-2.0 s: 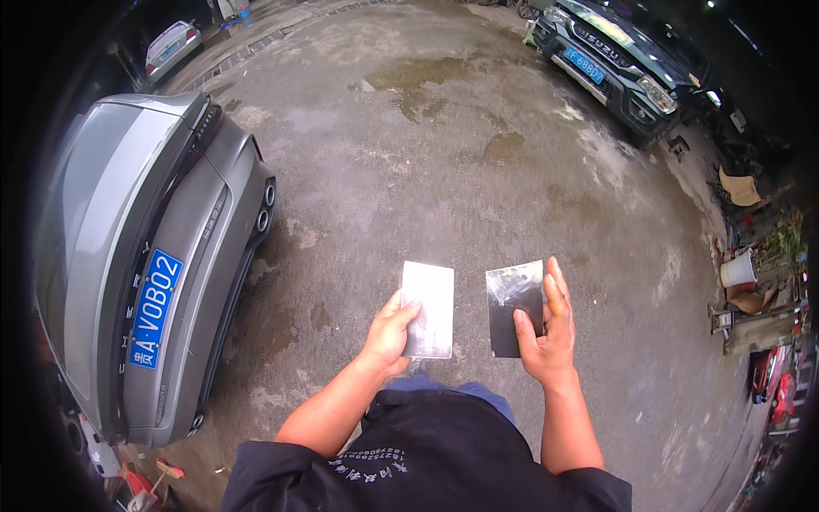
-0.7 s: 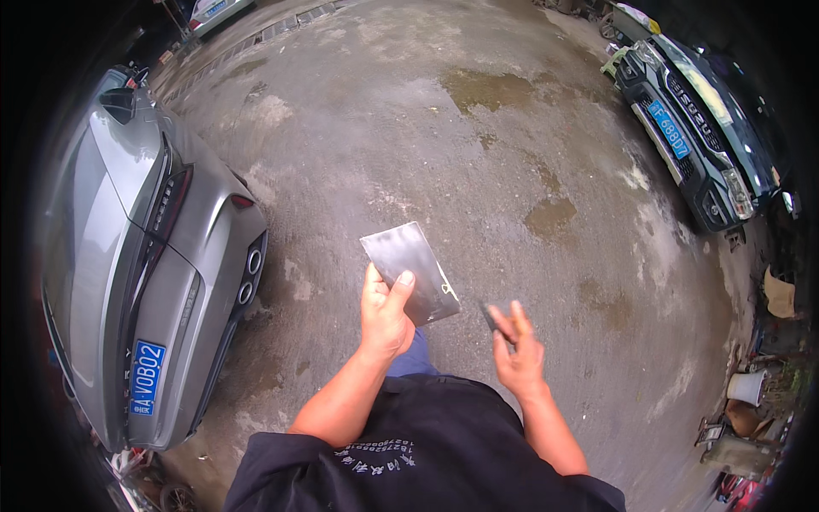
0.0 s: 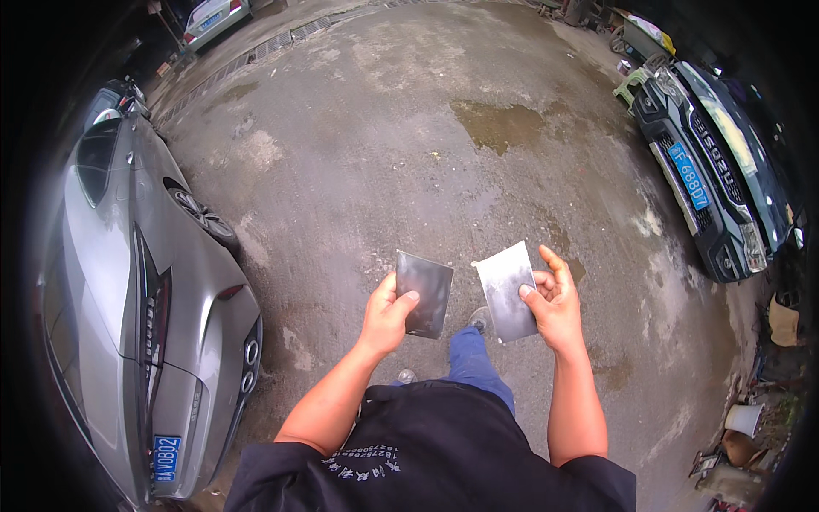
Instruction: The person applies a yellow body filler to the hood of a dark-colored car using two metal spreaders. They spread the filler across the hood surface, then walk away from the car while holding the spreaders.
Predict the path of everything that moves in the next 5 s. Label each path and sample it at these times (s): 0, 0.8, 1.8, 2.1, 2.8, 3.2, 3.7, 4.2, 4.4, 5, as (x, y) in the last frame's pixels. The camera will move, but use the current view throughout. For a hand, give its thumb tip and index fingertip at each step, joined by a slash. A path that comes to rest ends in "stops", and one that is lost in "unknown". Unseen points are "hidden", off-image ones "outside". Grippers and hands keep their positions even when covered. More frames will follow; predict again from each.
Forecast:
metal spreader: (424, 294) (497, 205) (457, 109) (448, 95) (433, 70) (377, 51) (359, 24) outside outside outside
metal spreader: (508, 293) (530, 188) (516, 100) (539, 103) (484, 60) (419, 29) (383, 9) outside outside outside
left hand: (412, 284)/(421, 283) (507, 174)/(502, 182) (454, 91)/(452, 102) (441, 81)/(441, 90) (426, 59)/(425, 65) (369, 43)/(374, 49) (356, 22)/(355, 25) outside outside outside
right hand: (524, 288)/(541, 248) (540, 180)/(534, 154) (524, 94)/(519, 85) (543, 98)/(538, 89) (480, 46)/(472, 60) (419, 20)/(408, 30) (387, 1)/(378, 10) outside outside outside

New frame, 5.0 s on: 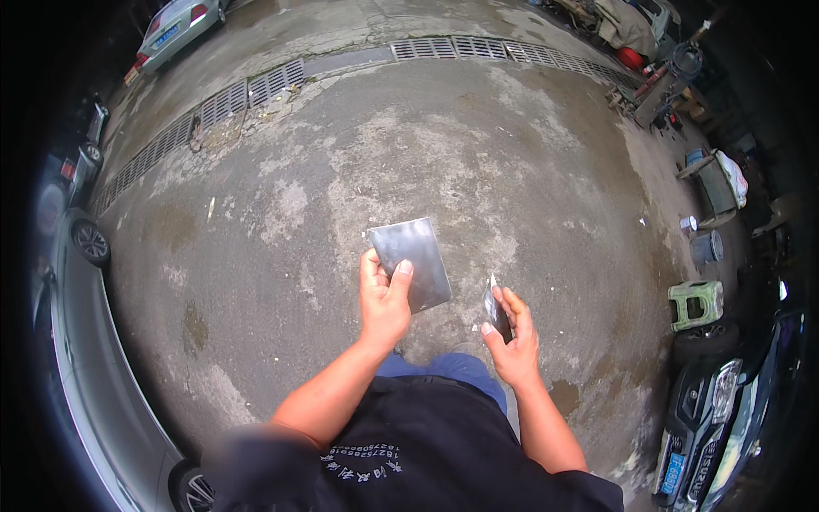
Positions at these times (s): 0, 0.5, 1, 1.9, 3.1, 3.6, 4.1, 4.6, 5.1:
metal spreader: (411, 264) (532, 211) (622, 183) (596, 113) (669, 153) (655, 139) (657, 127) (680, 136) (687, 137)
metal spreader: (496, 311) (588, 241) (611, 236) (604, 135) (680, 164) (676, 143) (683, 132) (686, 136) (702, 160)
left hand: (405, 262)/(391, 245) (532, 206)/(521, 184) (615, 200)/(622, 167) (592, 112)/(598, 109) (670, 154)/(666, 150) (663, 137)/(657, 146) (662, 117)/(658, 133) (676, 119)/(677, 138) (688, 129)/(686, 134)
right hand: (483, 327)/(506, 291) (578, 258)/(595, 229) (606, 235)/(610, 219) (596, 142)/(608, 134) (682, 159)/(680, 160) (670, 144)/(679, 142) (676, 133)/(685, 131) (684, 136)/(688, 137) (700, 156)/(704, 163)

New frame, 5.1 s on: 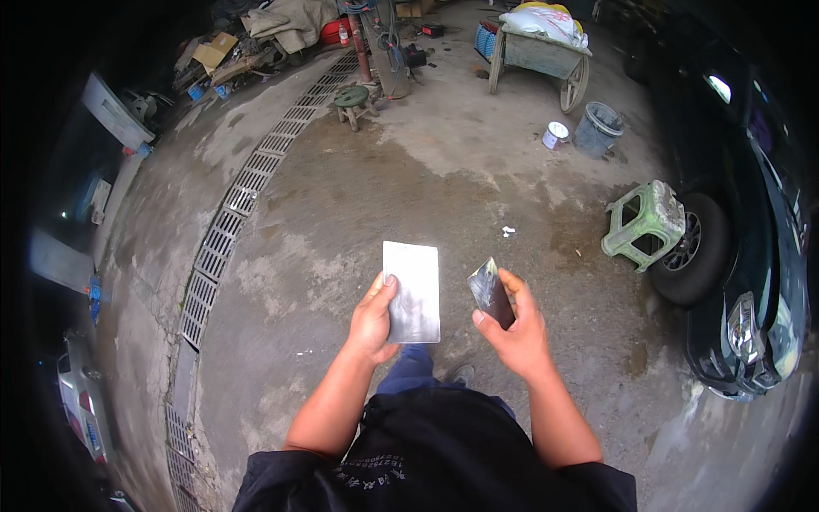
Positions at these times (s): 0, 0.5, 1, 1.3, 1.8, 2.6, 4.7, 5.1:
metal spreader: (412, 292) (415, 232) (436, 216) (443, 219) (433, 229) (462, 183) (473, 190) (511, 211)
metal spreader: (490, 296) (483, 244) (481, 233) (485, 218) (471, 193) (520, 216) (507, 219) (536, 231)
left hand: (392, 277)/(406, 266) (414, 216)/(419, 212) (432, 189)/(463, 195) (455, 192)/(482, 203) (458, 192)/(478, 207) (456, 179)/(446, 146) (468, 180)/(464, 152) (505, 205)/(516, 176)
right hand: (476, 317)/(502, 274) (483, 236)/(511, 215) (486, 223)/(506, 207) (491, 211)/(513, 185) (479, 200)/(482, 158) (527, 208)/(534, 189) (509, 216)/(533, 192) (534, 222)/(560, 202)

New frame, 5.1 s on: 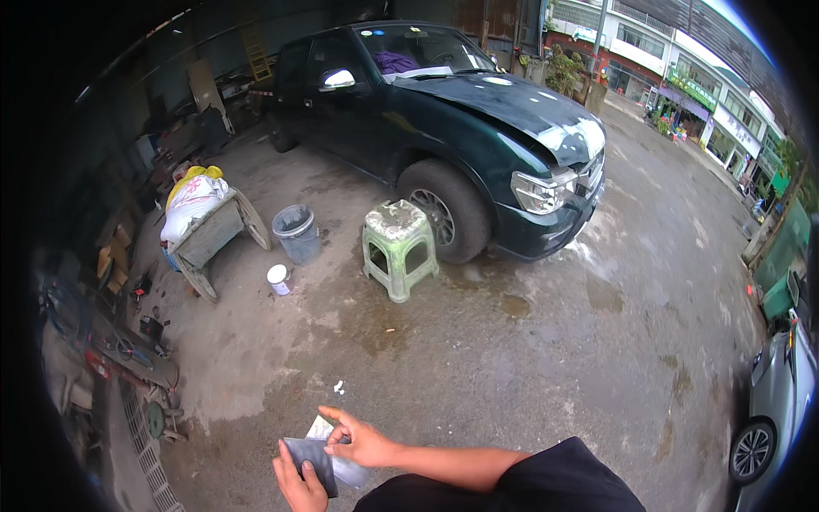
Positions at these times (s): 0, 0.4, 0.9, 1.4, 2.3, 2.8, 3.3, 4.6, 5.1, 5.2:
metal spreader: (311, 465) (320, 460) (304, 419) (244, 366) (227, 292) (215, 275) (203, 272) (206, 270) (208, 281) (205, 282)
metal spreader: (338, 451) (367, 404) (333, 364) (249, 350) (236, 275) (224, 267) (216, 273) (217, 273) (231, 246) (230, 241)
left hand: (304, 467)/(281, 442) (312, 449)/(308, 434) (293, 414)/(289, 402) (238, 365)/(233, 359) (223, 293)/(217, 290) (212, 279)/(206, 277) (200, 275)/(195, 274) (202, 273)/(198, 270) (205, 283)/(200, 279) (200, 282)/(199, 279)
right hand: (329, 449)/(322, 408) (372, 399)/(353, 367) (340, 362)/(337, 316) (265, 356)/(242, 330) (239, 280)/(235, 256) (233, 276)/(219, 254) (222, 273)/(212, 245) (222, 268)/(213, 239) (227, 233)/(235, 212) (227, 228)/(234, 207)

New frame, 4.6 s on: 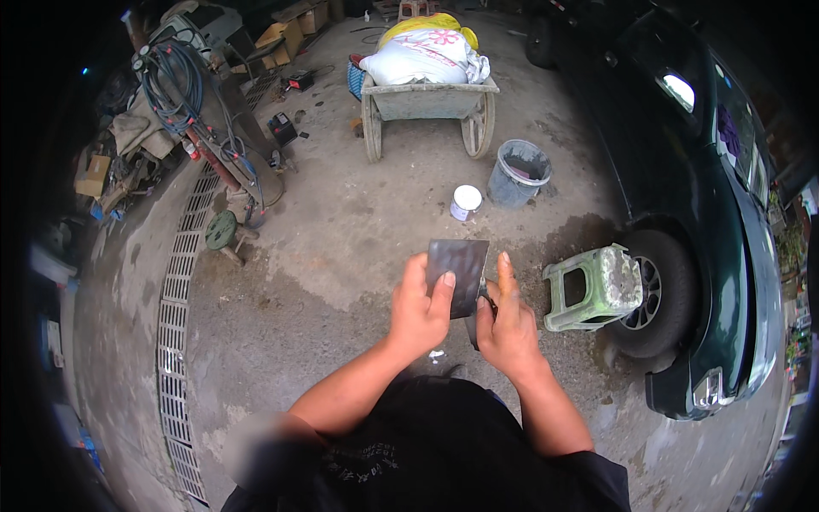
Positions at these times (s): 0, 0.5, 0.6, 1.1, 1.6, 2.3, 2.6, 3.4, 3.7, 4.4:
metal spreader: (457, 276) (442, 284) (435, 280) (426, 313) (403, 339) (420, 332) (421, 333) (423, 341) (432, 308) (471, 283)
metal spreader: (479, 314) (520, 266) (527, 265) (482, 309) (493, 308) (475, 340) (472, 335) (454, 290) (425, 259) (431, 275)
left hand: (445, 275)/(439, 258) (434, 283)/(428, 260) (428, 275)/(425, 259) (449, 267)/(451, 262) (427, 301)/(418, 310) (456, 299)/(455, 300) (452, 296)/(451, 301) (440, 289)/(448, 290) (414, 263)/(415, 252) (434, 289)/(442, 276)
right hand: (487, 302)/(513, 253) (534, 251)/(559, 213) (543, 247)/(566, 209) (486, 299)/(496, 255) (502, 296)/(518, 253) (472, 327)/(473, 278) (472, 320)/(477, 278) (508, 270)/(515, 252) (456, 343)/(495, 281) (472, 291)/(510, 249)

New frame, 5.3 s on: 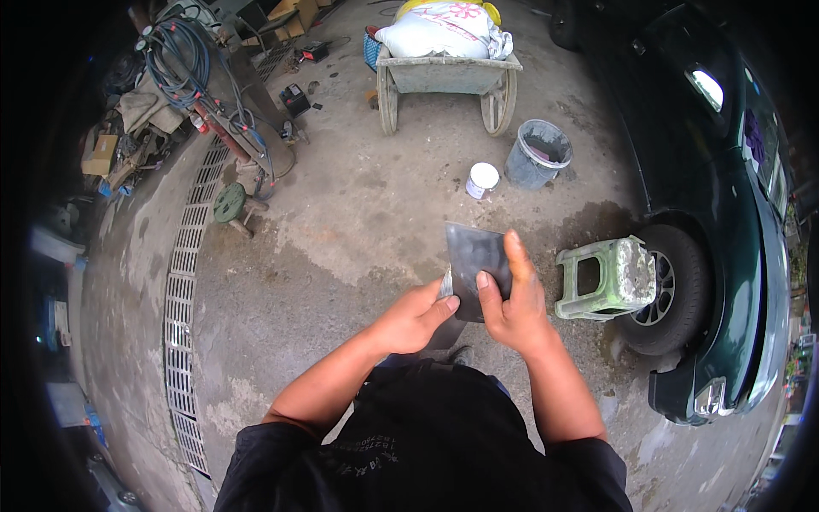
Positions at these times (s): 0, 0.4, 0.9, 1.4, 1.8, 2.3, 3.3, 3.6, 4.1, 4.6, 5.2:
metal spreader: (477, 273) (474, 281) (483, 271) (481, 271) (470, 277) (484, 282) (475, 262) (480, 264) (481, 263) (480, 251) (482, 231)
metal spreader: (447, 307) (443, 288) (445, 301) (440, 314) (437, 317) (435, 303) (425, 278) (431, 271) (424, 276) (428, 293) (420, 283)
left hand: (458, 300)/(469, 283) (448, 304)/(467, 273) (447, 305)/(471, 285) (441, 315)/(466, 300) (436, 320)/(463, 295) (428, 276)/(457, 268) (444, 291)/(455, 259) (444, 287)/(443, 241) (439, 283)/(447, 250) (438, 295)/(442, 261) (431, 281)/(434, 242)
right hand: (485, 280)/(509, 233) (479, 290)/(507, 252) (489, 278)/(511, 234) (483, 281)/(498, 234) (476, 287)/(489, 238) (483, 297)/(506, 253) (474, 283)/(515, 235) (479, 285)/(520, 243) (481, 278)/(524, 236) (483, 268)/(521, 223) (484, 251)/(532, 199)

